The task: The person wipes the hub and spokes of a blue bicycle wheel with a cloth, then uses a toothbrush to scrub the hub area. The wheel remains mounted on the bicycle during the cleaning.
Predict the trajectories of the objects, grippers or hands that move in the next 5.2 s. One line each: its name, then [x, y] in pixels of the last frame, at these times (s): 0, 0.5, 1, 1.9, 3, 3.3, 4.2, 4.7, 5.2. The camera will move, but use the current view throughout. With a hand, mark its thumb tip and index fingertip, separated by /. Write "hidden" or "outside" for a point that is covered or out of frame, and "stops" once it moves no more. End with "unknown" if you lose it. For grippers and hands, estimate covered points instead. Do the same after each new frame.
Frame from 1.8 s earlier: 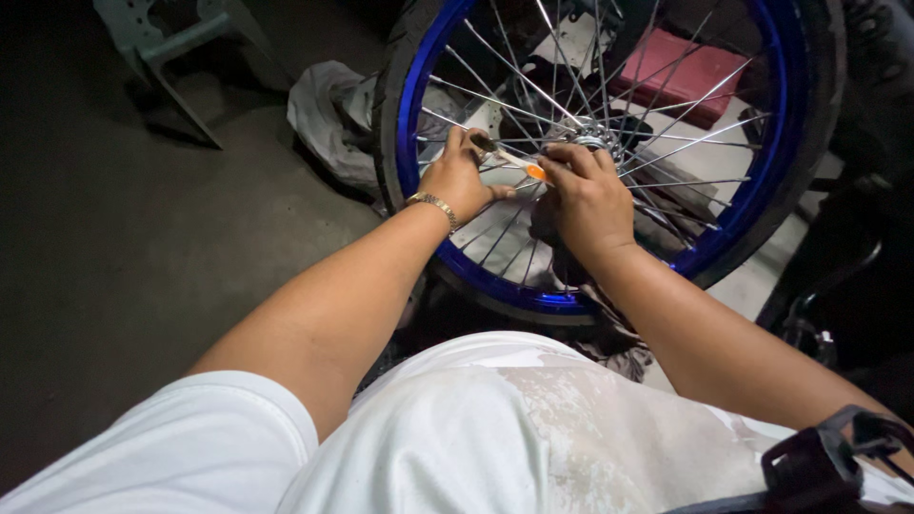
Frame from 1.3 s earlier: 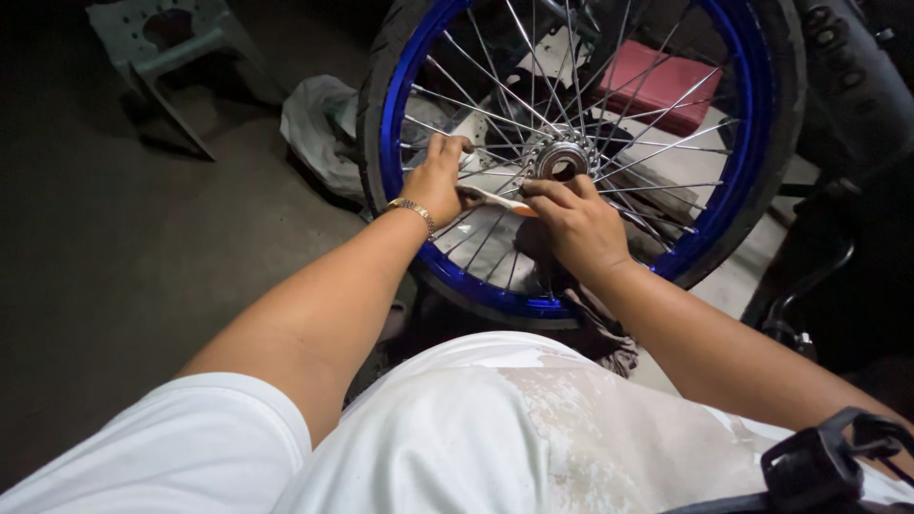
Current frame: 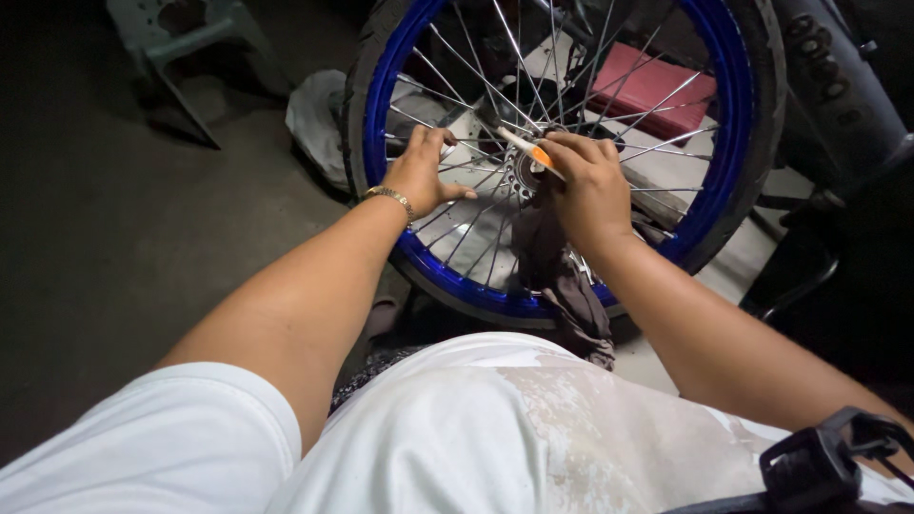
white and orange toothbrush: [528, 148] [545, 156] [529, 192] [587, 51] [543, 150] [570, 173] [513, 127] [549, 129] [571, 124]
dark brown cloth: [554, 268] [553, 274] [552, 279] [559, 231] [554, 260] [565, 269] [555, 248] [558, 252] [561, 259]
right hand: [554, 179]/[542, 144] [563, 196]/[565, 174] [542, 236]/[545, 220] [583, 117]/[582, 96] [566, 188]/[561, 166] [592, 220]/[583, 202] [546, 165]/[531, 124] [567, 173]/[565, 136] [586, 173]/[579, 146]

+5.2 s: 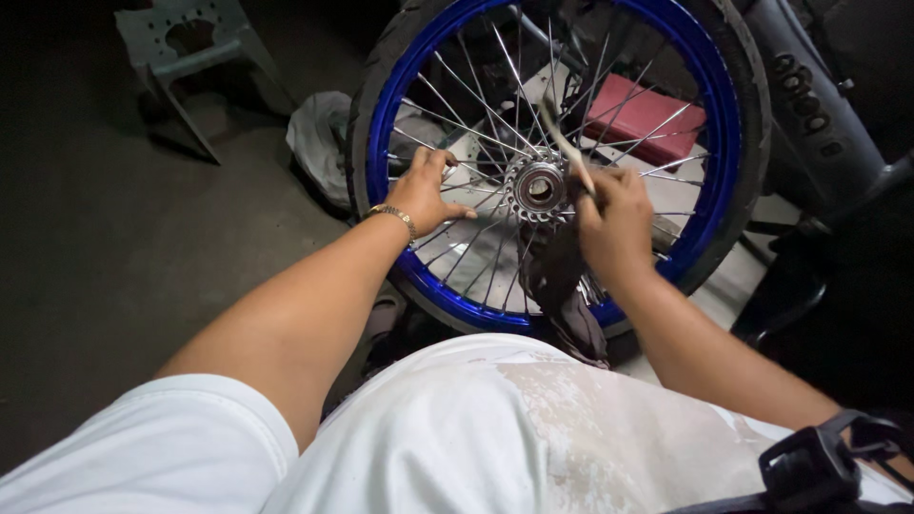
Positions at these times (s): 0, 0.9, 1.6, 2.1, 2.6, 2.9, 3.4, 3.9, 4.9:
white and orange toothbrush: [571, 153] [476, 215] [559, 158] [534, 184] [567, 178] [520, 183] [493, 224] [570, 202] [531, 210]
dark brown cloth: [561, 283] [554, 307] [560, 282] [553, 281] [556, 280] [553, 288] [538, 279] [561, 271] [528, 263]
right hand: [586, 200]/[578, 174] [519, 233]/[500, 212] [589, 197]/[579, 170] [563, 221]/[557, 185] [574, 224]/[564, 213] [553, 214]/[542, 173] [529, 248]/[522, 215] [596, 235]/[584, 203] [549, 225]/[537, 198]

